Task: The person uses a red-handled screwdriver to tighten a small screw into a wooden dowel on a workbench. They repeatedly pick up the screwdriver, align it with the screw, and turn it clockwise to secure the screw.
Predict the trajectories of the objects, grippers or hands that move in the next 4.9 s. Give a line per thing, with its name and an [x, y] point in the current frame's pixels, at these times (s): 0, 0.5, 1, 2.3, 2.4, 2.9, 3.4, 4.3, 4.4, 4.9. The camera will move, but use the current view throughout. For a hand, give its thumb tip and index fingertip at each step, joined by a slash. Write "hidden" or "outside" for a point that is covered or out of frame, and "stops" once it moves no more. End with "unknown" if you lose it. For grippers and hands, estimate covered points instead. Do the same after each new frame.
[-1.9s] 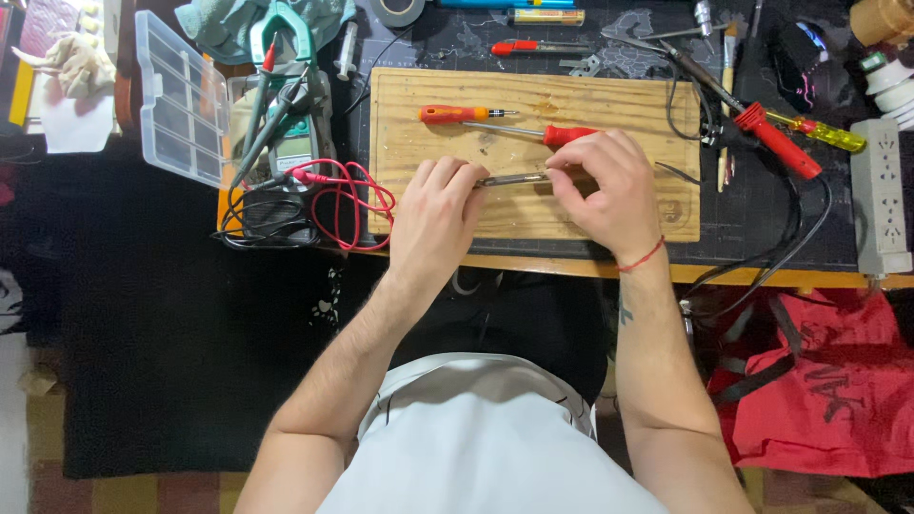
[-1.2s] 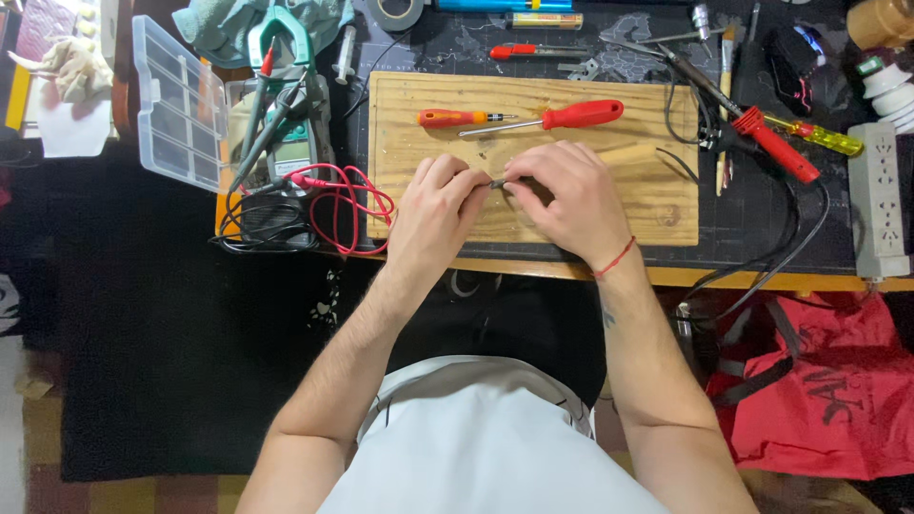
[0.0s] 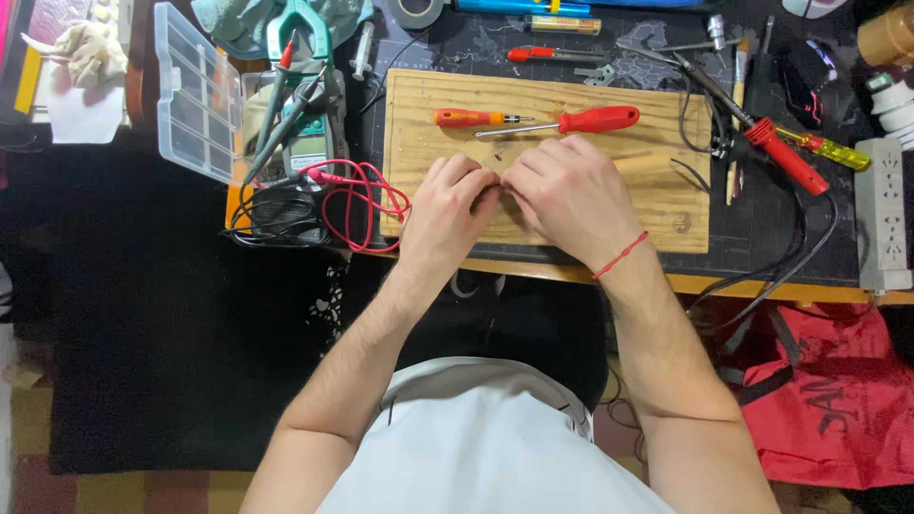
right hand: [513, 187]/[524, 188] [511, 184]/[524, 184] [509, 182]/[515, 182] [518, 183]/[520, 183] [515, 186]/[520, 186] [509, 177]/[508, 177] [499, 184]/[496, 179] [511, 182]/[523, 184] stops

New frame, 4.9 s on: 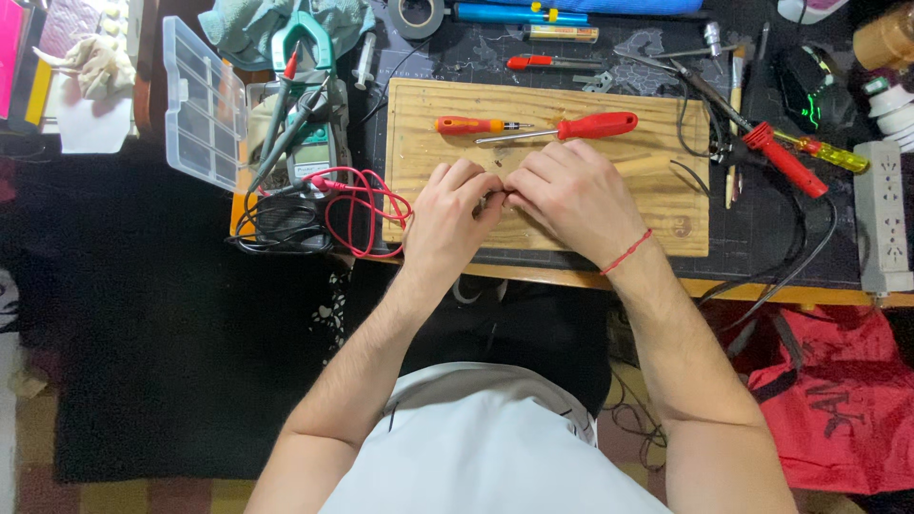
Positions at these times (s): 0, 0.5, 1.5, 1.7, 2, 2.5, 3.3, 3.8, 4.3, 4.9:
red-handled screwdriver: [564, 130] [560, 131] [609, 140] [580, 153] [567, 162] [571, 157] [591, 131] [598, 126] [627, 103] [619, 102]
right hand: [510, 193]/[525, 189] [548, 154]/[555, 140] [633, 139]/[656, 98] [582, 160]/[637, 97] [572, 171]/[623, 112] [576, 166]/[628, 107] [614, 122]/[665, 63] [624, 118]/[678, 63] [653, 98]/[721, 60] [643, 95]/[709, 55]

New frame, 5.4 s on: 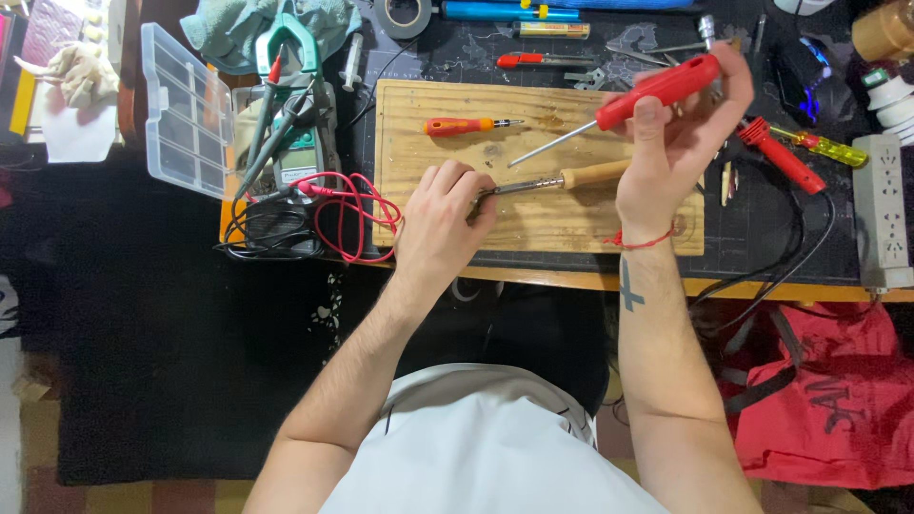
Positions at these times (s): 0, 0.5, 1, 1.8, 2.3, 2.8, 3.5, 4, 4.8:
red-handled screwdriver: [613, 114] [593, 126] [593, 125] [597, 124] [587, 131] [585, 129] [582, 148] [595, 123] [585, 140]
right hand: [655, 95]/[716, 54] [626, 103]/[675, 59] [626, 101]/[673, 59] [630, 105]/[683, 70] [612, 123]/[650, 99] [608, 119]/[647, 98] [605, 132]/[639, 108] [626, 110]/[662, 90] [611, 123]/[643, 101]

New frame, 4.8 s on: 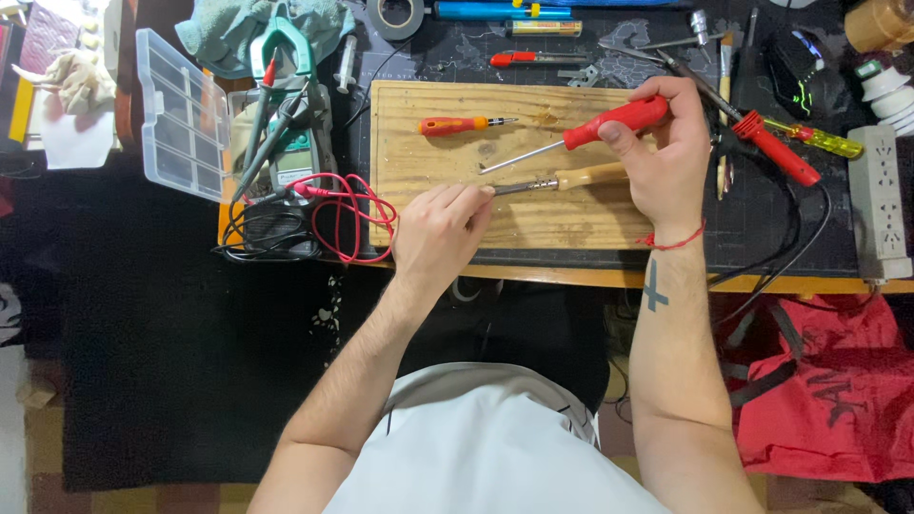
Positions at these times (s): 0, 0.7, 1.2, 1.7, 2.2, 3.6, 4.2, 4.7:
red-handled screwdriver: [577, 137] [591, 118] [587, 118] [583, 124] [584, 122] [593, 141] [551, 146] [532, 139]
right hand: [603, 119]/[634, 97] [623, 105]/[658, 85] [617, 105]/[650, 87] [612, 110]/[641, 93] [613, 108]/[641, 92] [629, 120]/[656, 83] [574, 139]/[584, 119] [516, 171]/[517, 167]

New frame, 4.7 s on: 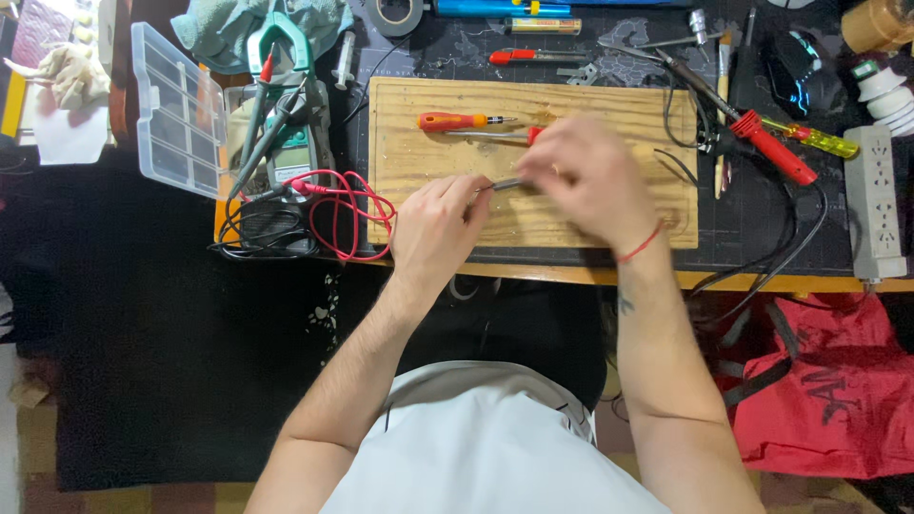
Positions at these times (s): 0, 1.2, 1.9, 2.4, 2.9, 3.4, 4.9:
right hand: [516, 170]/[517, 166] [498, 184]/[497, 186] [508, 188]/[506, 185] [504, 191]/[500, 189] [500, 187]/[502, 190] [495, 189]/[508, 193] [508, 190]/[519, 186]

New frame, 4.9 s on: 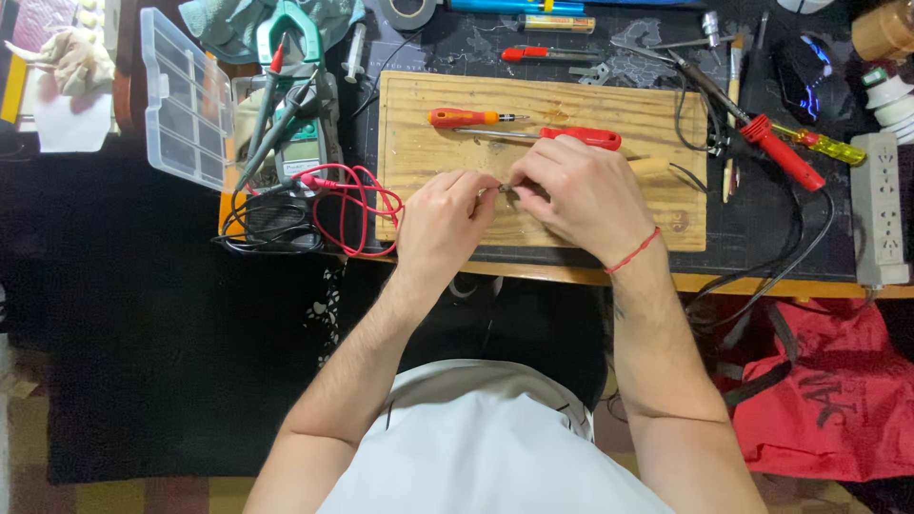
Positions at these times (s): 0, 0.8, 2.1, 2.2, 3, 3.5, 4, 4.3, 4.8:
right hand: [519, 188]/[531, 184] [505, 188]/[520, 190] [514, 189]/[514, 188] stops

